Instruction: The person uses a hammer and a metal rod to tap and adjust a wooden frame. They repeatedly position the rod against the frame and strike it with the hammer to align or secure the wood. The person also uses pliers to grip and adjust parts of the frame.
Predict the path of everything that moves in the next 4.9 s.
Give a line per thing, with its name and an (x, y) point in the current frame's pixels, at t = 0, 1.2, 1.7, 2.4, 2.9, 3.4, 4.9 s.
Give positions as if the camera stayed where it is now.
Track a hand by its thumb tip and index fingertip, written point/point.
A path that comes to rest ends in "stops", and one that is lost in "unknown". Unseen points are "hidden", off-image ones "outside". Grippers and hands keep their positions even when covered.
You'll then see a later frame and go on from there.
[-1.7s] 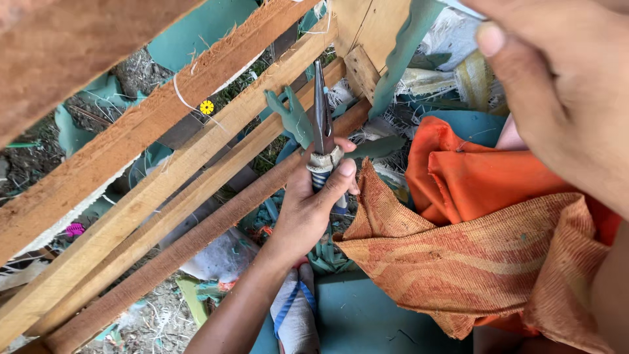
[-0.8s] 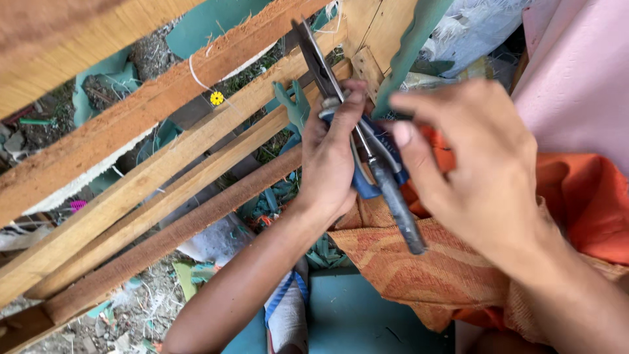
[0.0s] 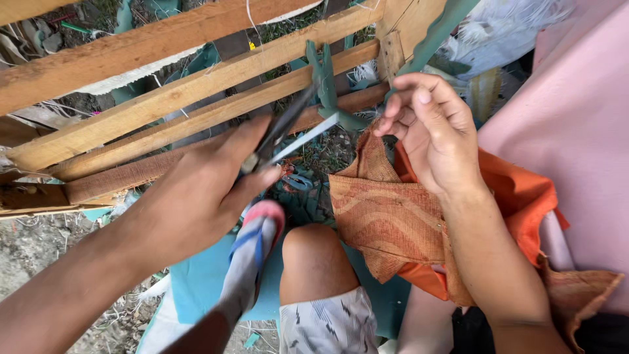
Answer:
blue-handled needle-nose pliers: (259, 155) (255, 165) (275, 148) (282, 143) (270, 152) (270, 261) outside
long screwdriver with dark handle: (272, 162) (255, 176) (275, 162) (286, 152) (262, 155) (263, 262) outside
left hand: (277, 171)/(273, 111) (266, 176)/(254, 135) (285, 161)/(275, 123) (287, 140)/(290, 112) (265, 143)/(273, 122) (266, 247)/(268, 234) outside

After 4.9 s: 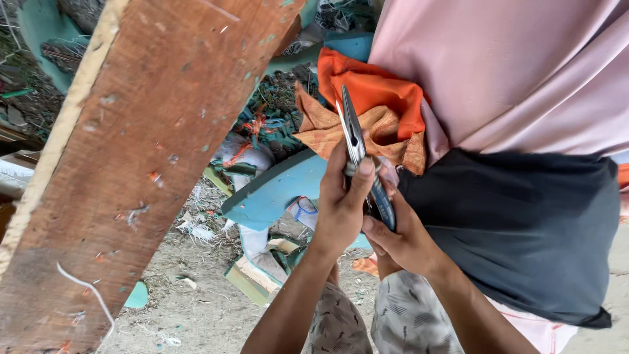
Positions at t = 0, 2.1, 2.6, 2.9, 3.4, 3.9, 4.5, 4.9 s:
blue-handled needle-nose pliers: (362, 162) hidden hidden hidden hidden hidden (416, 27) (469, 25)
long screwdriver with dark handle: (356, 169) outside outside outside outside outside outside (424, 14)
right hand: (361, 219)/(360, 184) (443, 33)/outside (443, 13)/outside outside (448, 10)/outside outside (477, 27)/outside (502, 42)/(492, 5)

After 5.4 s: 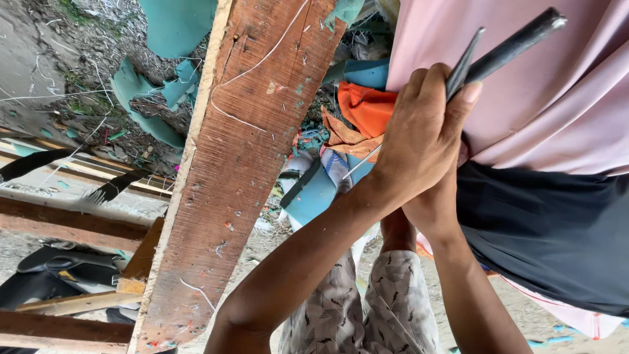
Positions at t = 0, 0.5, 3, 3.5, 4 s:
blue-handled needle-nose pliers: (447, 93) (579, 139) (610, 47) outside outside
long screwdriver with dark handle: (428, 113) (454, 58) hidden hidden outside
left hand: (484, 91)/(454, 93) (539, 92)/(489, 63) unknown
right hand: (386, 167)/(422, 125) (554, 155)/(560, 125) (588, 76)/outside outside (553, 38)/outside

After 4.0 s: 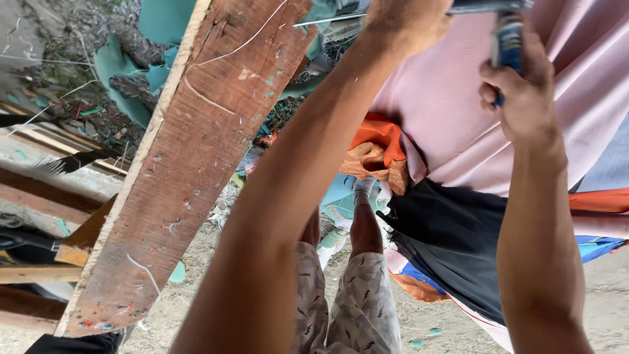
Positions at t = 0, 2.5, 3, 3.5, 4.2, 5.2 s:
blue-handled needle-nose pliers: (509, 29) (521, 79) (438, 112) (528, 64) (466, 61) (353, 129)
long screwdriver with dark handle: (408, 11) hidden hidden hidden (372, 32) hidden
right hand: (484, 77)/(494, 41) (473, 81)/(484, 67) (430, 117)/(439, 99) (512, 77)/(538, 49) (454, 84)/(469, 54) (360, 173)/(347, 137)

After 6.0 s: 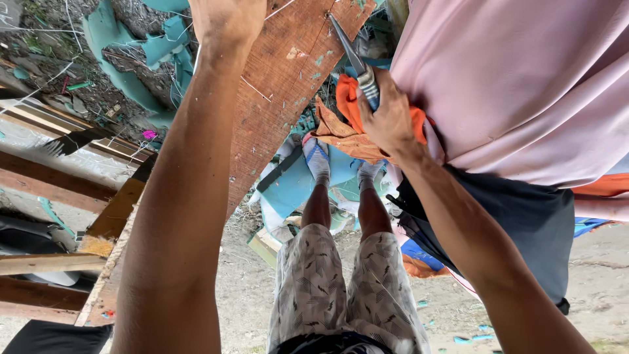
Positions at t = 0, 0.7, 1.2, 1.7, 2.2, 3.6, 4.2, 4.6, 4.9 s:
blue-handled needle-nose pliers: (364, 75) (364, 77) (374, 70) (375, 67) (405, 91) (382, 63) (444, 29) (412, 57) (399, 79)
long screwdriver with dark handle: hidden (205, 34) (210, 14) outside (214, 4) outside outside outside outside
small teal foam scrap: outside outside outside outside (468, 24) hidden hidden hidden hidden
right hand: (359, 91)/(368, 76) (358, 104)/(339, 97) (368, 98)/(351, 75) (383, 91)/(353, 83) (380, 102)/(381, 92) (380, 82)/(353, 79) (414, 43)/(416, 30) (394, 82)/(415, 48) (381, 102)/(382, 85)

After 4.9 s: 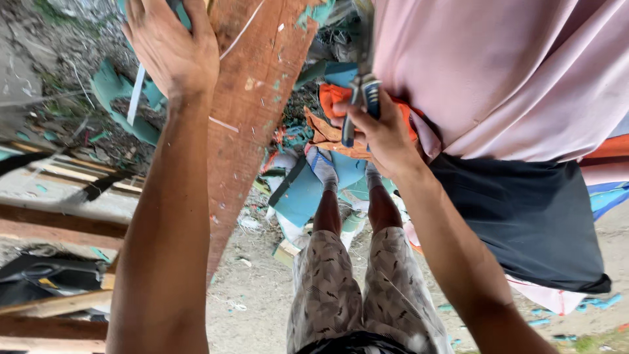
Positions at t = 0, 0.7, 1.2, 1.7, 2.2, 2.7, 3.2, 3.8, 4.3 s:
blue-handled needle-nose pliers: (364, 84) (505, 172) (512, 176) (560, 167) (484, 145) (472, 102) (347, 77) (350, 64) (341, 74)
long screwdriver with dark handle: (152, 49) (410, 85) (414, 85) (416, 71) (351, 67) (367, 153) (133, 91) (153, 93) (154, 94)
left hand: outside (455, 113)/(447, 114) (461, 111)/(456, 106) (456, 99)/(454, 90) (363, 88)/(362, 90) (387, 180)/(381, 185) (145, 34)/(155, 52) (184, 43)/(180, 68) (189, 41)/(183, 69)
right hand: (349, 110)/(350, 92) (483, 198)/(493, 173) (490, 205)/(508, 172) (505, 171)/(574, 158) (451, 165)/(502, 133) (437, 132)/(457, 88) (354, 112)/(328, 81) (328, 73)/(332, 69) (333, 102)/(326, 91)

